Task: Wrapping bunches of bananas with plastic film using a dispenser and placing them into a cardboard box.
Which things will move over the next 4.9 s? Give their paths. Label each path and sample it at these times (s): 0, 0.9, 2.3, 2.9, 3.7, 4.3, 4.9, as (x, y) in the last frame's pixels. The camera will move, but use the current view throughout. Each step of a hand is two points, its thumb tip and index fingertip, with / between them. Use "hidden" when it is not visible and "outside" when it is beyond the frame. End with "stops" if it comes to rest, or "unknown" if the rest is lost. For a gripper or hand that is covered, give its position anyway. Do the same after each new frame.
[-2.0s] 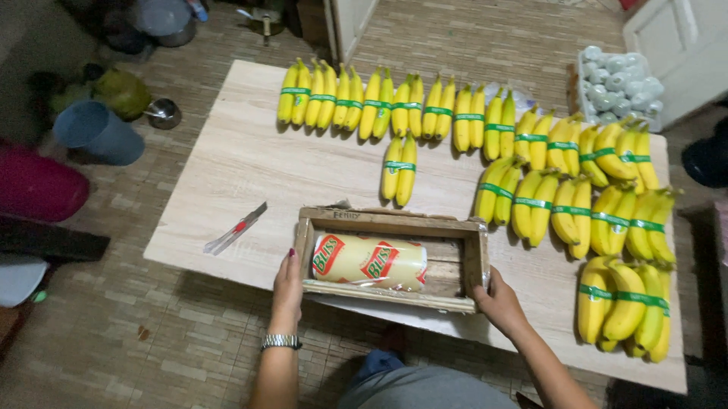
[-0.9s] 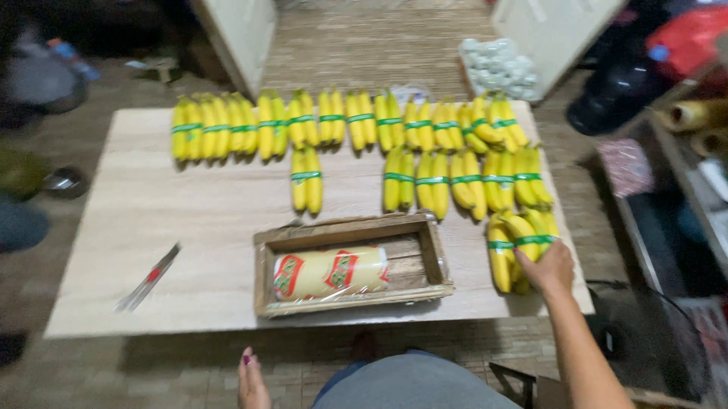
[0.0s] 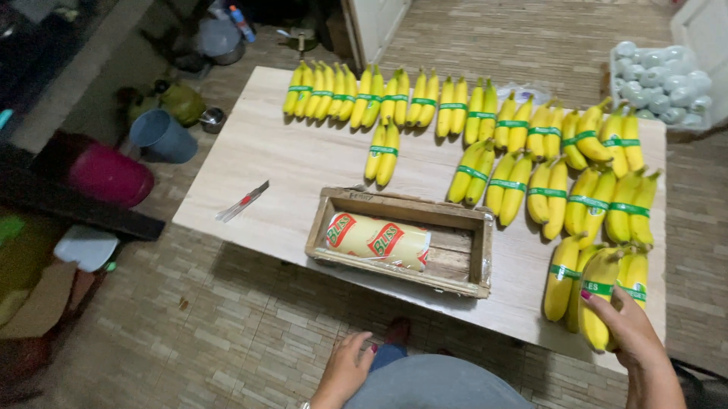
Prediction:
Bliss plastic film roll: (378, 241) (378, 241) (379, 238) (382, 236) (381, 228) (381, 234) (362, 230)
banana bunch with green tape: (599, 295) (521, 273) (513, 265) stops
left hand: (371, 349)/(370, 333) (379, 401)/(377, 387) (320, 240)/(333, 226) (334, 248)/(337, 233) (364, 220)/(367, 216) (378, 233)/(367, 231) (372, 229)/(357, 236)
right hand: (585, 292)/(585, 290) (507, 277)/(537, 271) (418, 268)/(427, 277) (424, 260)/(423, 267) (415, 205)/(409, 208) (416, 201)/(411, 204) (453, 220)/(438, 221)

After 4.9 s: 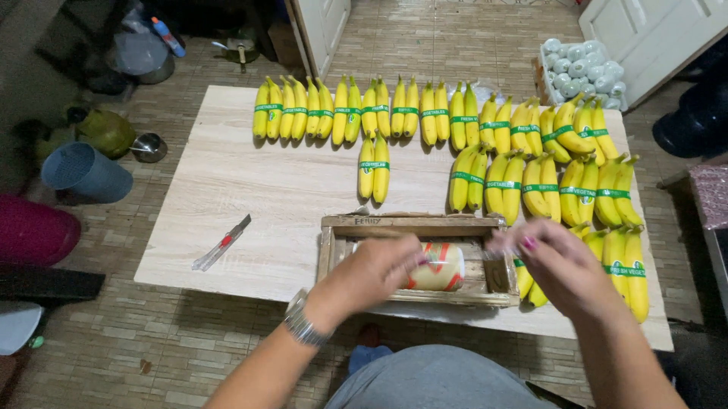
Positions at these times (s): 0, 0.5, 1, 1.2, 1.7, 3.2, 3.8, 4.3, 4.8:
banana bunch with green tape: (531, 273) (531, 273) (527, 261) (528, 261) (531, 291) (454, 345) (450, 352) (454, 352) (453, 347)
left hand: (421, 263)/(406, 274) (534, 399)/outside (543, 402)/(450, 400) outside/(530, 403) outside (450, 335)/(436, 303) (444, 307)/(432, 313) (443, 302)/(436, 310) (414, 327)/(404, 331)
right hand: (527, 245)/(509, 248) outside (515, 277)/(538, 275) (515, 277)/(539, 284) (536, 322)/(540, 255) (477, 371)/(447, 302) (471, 379)/(451, 314) (468, 378)/(446, 304) (467, 370)/(441, 305)

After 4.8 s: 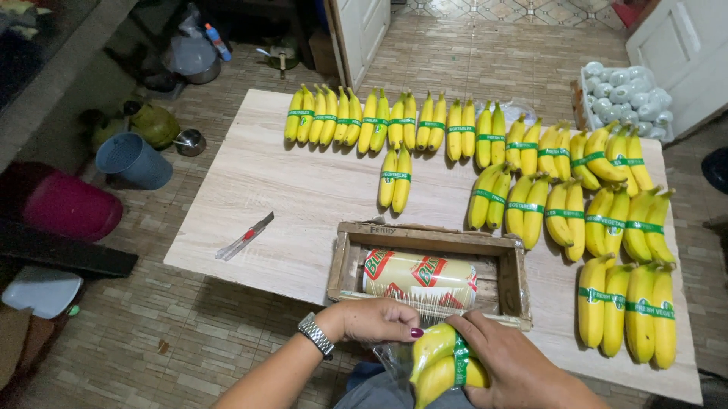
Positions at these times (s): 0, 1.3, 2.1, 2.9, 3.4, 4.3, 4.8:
banana bunch with green tape: (455, 362) (466, 358) (450, 378) (443, 365) (438, 369) (423, 318) (421, 311)
left hand: (417, 337)/(406, 340) (394, 351)/(389, 354) (439, 368)/(445, 354) (423, 387)/(424, 385) (420, 396)/(425, 371) (389, 303)/(379, 302) (421, 360)/(418, 300)
right hand: (467, 388)/(447, 319) (476, 388)/(448, 314) (458, 393)/(437, 351) (459, 386)/(427, 346) (449, 387)/(430, 347) (427, 267)/(433, 281) (428, 261)/(425, 278)

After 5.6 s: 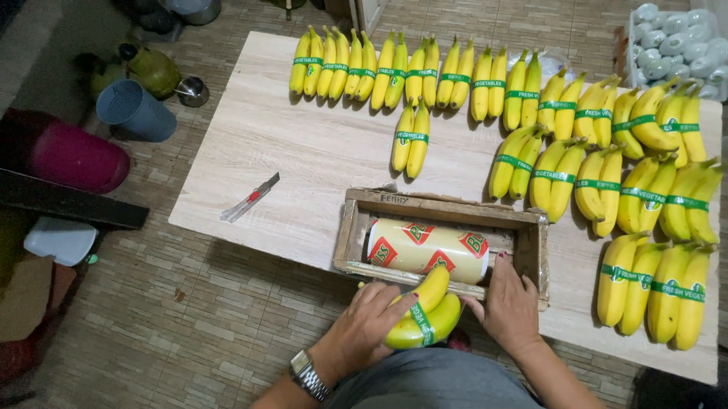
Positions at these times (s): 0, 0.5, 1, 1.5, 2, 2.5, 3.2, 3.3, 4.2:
banana bunch with green tape: (416, 316) (407, 332) (382, 287) (379, 280) (381, 277) (387, 283) (387, 313) (386, 312) (379, 304)
left hand: (398, 340)/(414, 297) (397, 365)/(399, 311) (377, 292)/(380, 296) (367, 271)/(356, 272) (397, 284)/(394, 251) (382, 306)/(392, 255) (378, 335)/(388, 302) (379, 322)/(386, 310) (275, 207)/(251, 187)
right hand: (462, 299)/(498, 258) (464, 299)/(497, 257) (418, 324)/(421, 265) (411, 299)/(400, 250) (405, 295)/(400, 249) (454, 296)/(480, 249) (441, 342)/(460, 318) (417, 350)/(420, 313) (400, 316)/(404, 296)

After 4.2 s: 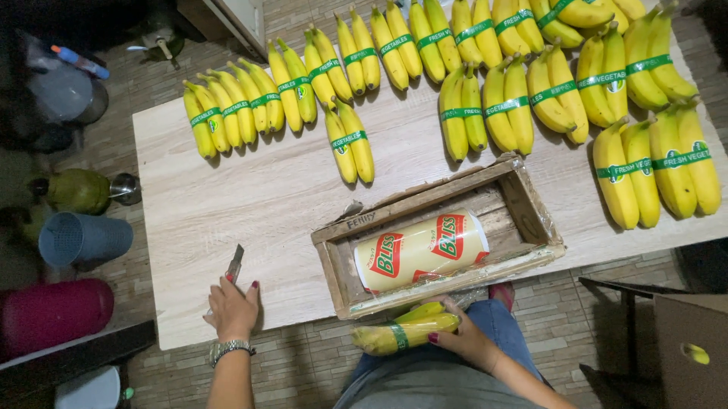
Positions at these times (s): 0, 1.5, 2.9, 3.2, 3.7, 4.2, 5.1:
banana bunch with green tape: (404, 331) (408, 335) (411, 353) (384, 377) (386, 364) (399, 374) (526, 402)
utility knife with red slider: (229, 281) hidden (281, 279) (276, 285) stops
left hand: (253, 285)/(220, 278) (408, 317)/(447, 294) (288, 294)/(267, 275) (330, 316)/(342, 319) (392, 311)/(427, 302) (366, 393)/(410, 275) outside/(523, 367)
right hand: (430, 335)/(424, 307) (426, 344)/(427, 301) (440, 365)/(429, 312) (427, 407)/(394, 324) (382, 407)/(360, 324) (410, 379)/(386, 318) (575, 391)/(557, 381)

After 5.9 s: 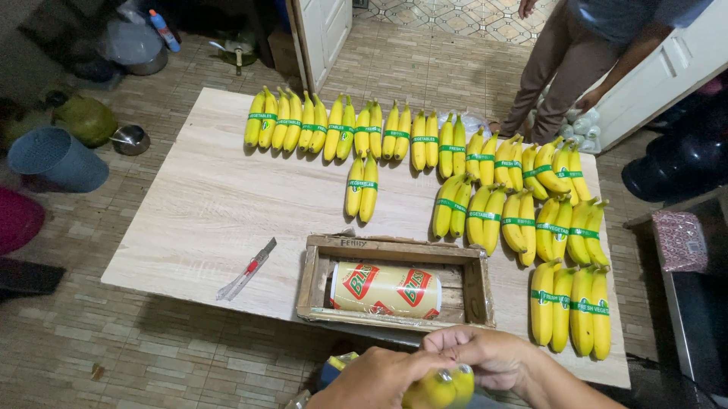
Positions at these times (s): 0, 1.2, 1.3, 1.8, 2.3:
banana bunch with green tape: (432, 386) (425, 290) (447, 330) (500, 370) outside
left hand: (431, 407)/(455, 368) (432, 314)/(427, 272) (432, 343)/(458, 338) (454, 408)/(489, 406) (491, 386)/(540, 384)
right hand: (442, 363)/(440, 365) (463, 316)/(420, 335) (482, 321)/(445, 322) (528, 390)/(491, 355) outside

